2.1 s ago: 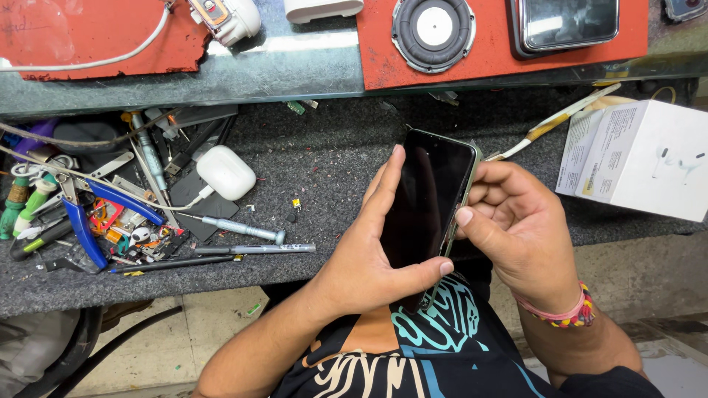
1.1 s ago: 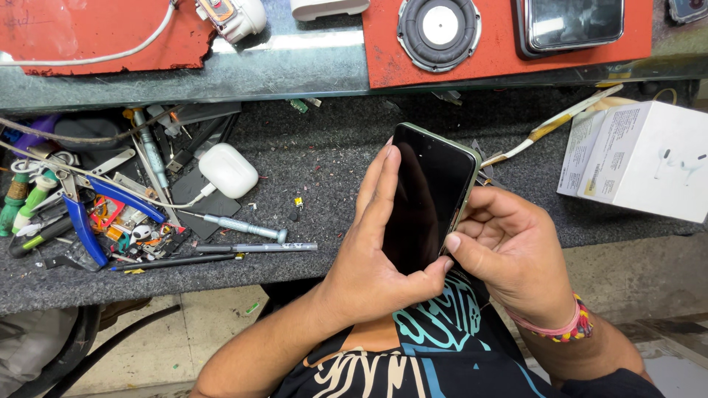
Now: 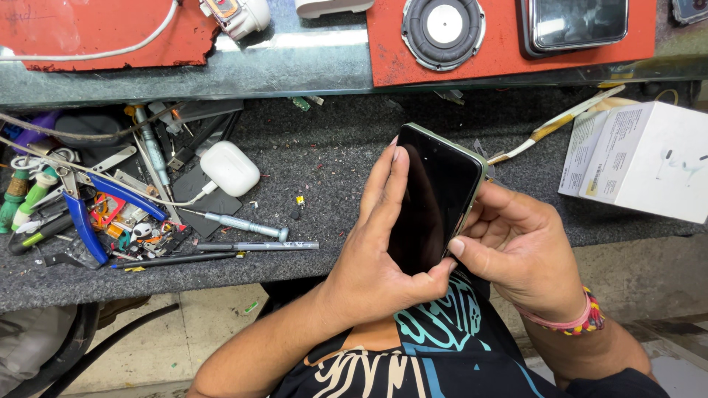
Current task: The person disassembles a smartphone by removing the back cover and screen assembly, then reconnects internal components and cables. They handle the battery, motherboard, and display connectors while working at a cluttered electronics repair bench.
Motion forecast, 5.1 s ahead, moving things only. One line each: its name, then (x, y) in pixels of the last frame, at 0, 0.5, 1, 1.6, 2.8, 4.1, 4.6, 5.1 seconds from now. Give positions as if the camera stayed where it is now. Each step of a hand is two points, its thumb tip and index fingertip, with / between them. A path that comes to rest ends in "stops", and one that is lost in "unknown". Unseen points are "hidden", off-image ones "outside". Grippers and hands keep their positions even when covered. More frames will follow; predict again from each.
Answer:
right hand: (457, 243)/(450, 183) (457, 246)/(450, 189) (457, 247)/(448, 189) (456, 247)/(446, 192) (456, 248)/(444, 197) (455, 248)/(446, 195) (456, 248)/(444, 197) (453, 245)/(445, 181)

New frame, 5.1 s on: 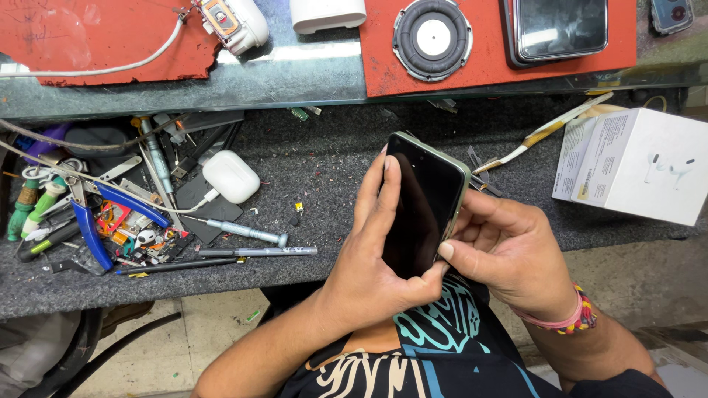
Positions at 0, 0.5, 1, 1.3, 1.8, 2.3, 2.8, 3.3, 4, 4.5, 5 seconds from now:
smartphone with exposed battery: (421, 208) (370, 213) (82, 244) (33, 272) (344, 199) (369, 192) (374, 188) stops
green-edged phone housing frame: hidden hidden (82, 244) (33, 272) (344, 199) (369, 192) (374, 188) stops
left hand: (441, 272)/(388, 156) (370, 248)/(357, 144) outside/(11, 181) outside (302, 239)/(337, 163) (167, 372)/(178, 385) (220, 388)/(223, 392) (200, 379)/(199, 373) (161, 371)/(158, 348) outside outside
right hand: (447, 250)/(438, 188) (444, 234)/(440, 186) (352, 265)/(339, 241) (317, 290)/(301, 263) (376, 300)/(378, 173) (400, 252)/(401, 174) (439, 272)/(441, 190) (513, 291)/(543, 225) (563, 303)/(585, 254) (340, 267)/(319, 235) (361, 245)/(343, 188)

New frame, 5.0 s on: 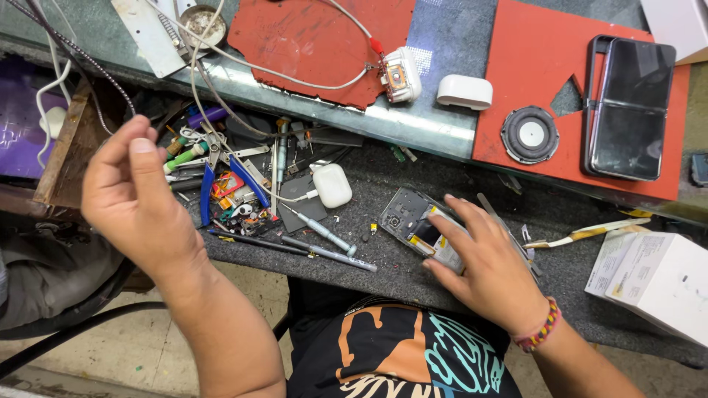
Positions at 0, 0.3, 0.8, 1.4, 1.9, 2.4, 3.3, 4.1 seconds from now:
smartphone with exposed battery: (429, 230) (429, 230) (429, 230) (429, 230) (429, 230) (425, 230) (457, 294) (465, 318)
green-edged phone housing frame: (429, 230) (429, 230) (429, 230) (429, 230) (429, 230) (425, 230) (458, 294) (470, 316)
left hand: (139, 140)/(135, 124) (172, 138)/(170, 124) (194, 140)/(199, 133) (371, 227)/(374, 222) (399, 259)/(409, 240) (390, 211)/(390, 179) (413, 223)/(491, 247) (452, 258)/(512, 270)
right hand: (431, 266)/(435, 215) (458, 274)/(468, 242) (468, 284)/(475, 273) (475, 286)/(478, 276) (452, 280)/(477, 239) (432, 268)/(451, 213) (483, 268)/(507, 247) (510, 281)/(544, 266)

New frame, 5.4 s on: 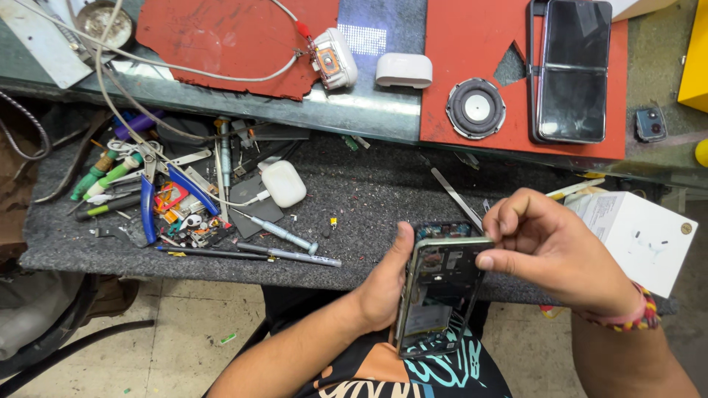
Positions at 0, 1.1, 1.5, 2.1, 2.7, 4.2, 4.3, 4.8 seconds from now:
smartphone with exposed battery: (435, 290) (390, 237) (389, 232) (388, 231) (390, 232) stops
green-edged phone housing frame: (442, 294) (492, 211) (477, 200) stops
left hand: (402, 222)/(469, 250) (337, 179)/(415, 194) (336, 181)/(414, 193) (341, 191)/(411, 208) (344, 196)/(416, 198) (351, 191)/(434, 194) (352, 191)/(430, 190) (358, 192)/(417, 188)
right hand: (489, 262)/(513, 236) (544, 205)/(570, 197) (399, 268)/(411, 244) (388, 236)/(389, 222) (390, 238)/(386, 221) (389, 252)/(387, 233) (390, 249)/(389, 230) (396, 237)/(403, 227)

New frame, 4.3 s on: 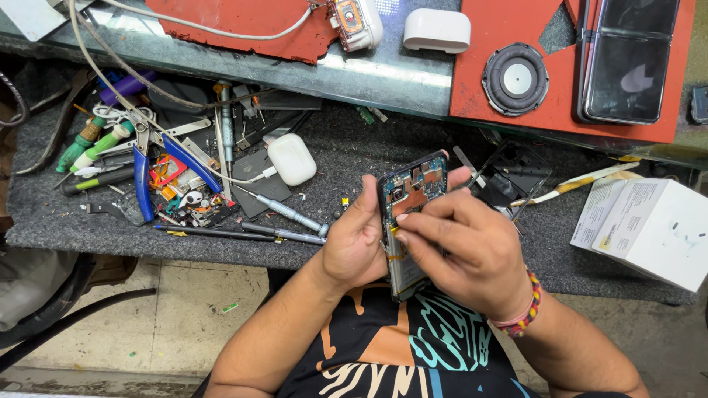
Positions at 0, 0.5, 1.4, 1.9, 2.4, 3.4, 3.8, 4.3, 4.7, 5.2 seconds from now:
smartphone with exposed battery: (416, 223) (412, 220) (410, 207) (399, 231) (402, 236) stops
left hand: (364, 171)/(450, 173) (369, 172)/(434, 169) (407, 190)/(393, 165) (401, 219)/(399, 207) (406, 227)/(401, 208) (408, 227)/(405, 211) stops
right hand: (405, 237)/(406, 217) (411, 224)/(419, 213) (431, 233)/(434, 210) (440, 256)/(430, 239) (442, 259)/(434, 252) (441, 260)/(432, 255) stops

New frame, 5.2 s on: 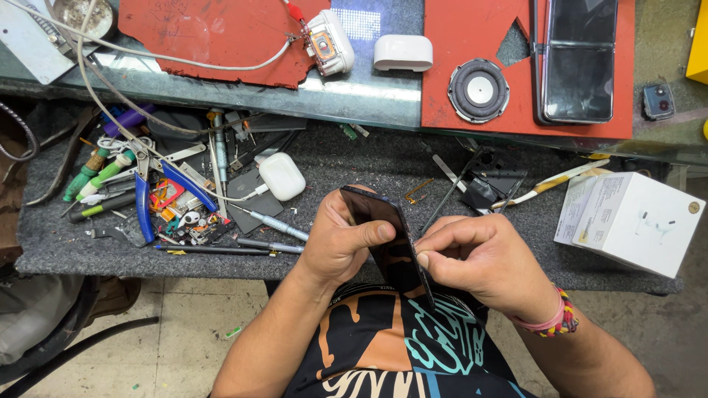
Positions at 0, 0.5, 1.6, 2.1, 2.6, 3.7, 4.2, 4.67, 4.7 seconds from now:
smartphone with exposed battery: (388, 244) (386, 243) (385, 250) (384, 249) (384, 248) (374, 225) (361, 227) stops
white charging cable: hidden outside outside outside outside outside outside (73, 140) (79, 140)
left hand: (390, 232)/(388, 222) (383, 223)/(382, 207) (382, 231)/(381, 212) (381, 230)/(379, 211) (381, 228)/(380, 212) outside outside outside outside
right hand: (424, 263)/(416, 260) (416, 249)/(411, 250) (416, 252)/(410, 254) (417, 252)/(411, 253) (416, 252)/(409, 253) (406, 244)/(398, 222) (403, 243)/(390, 225) stops

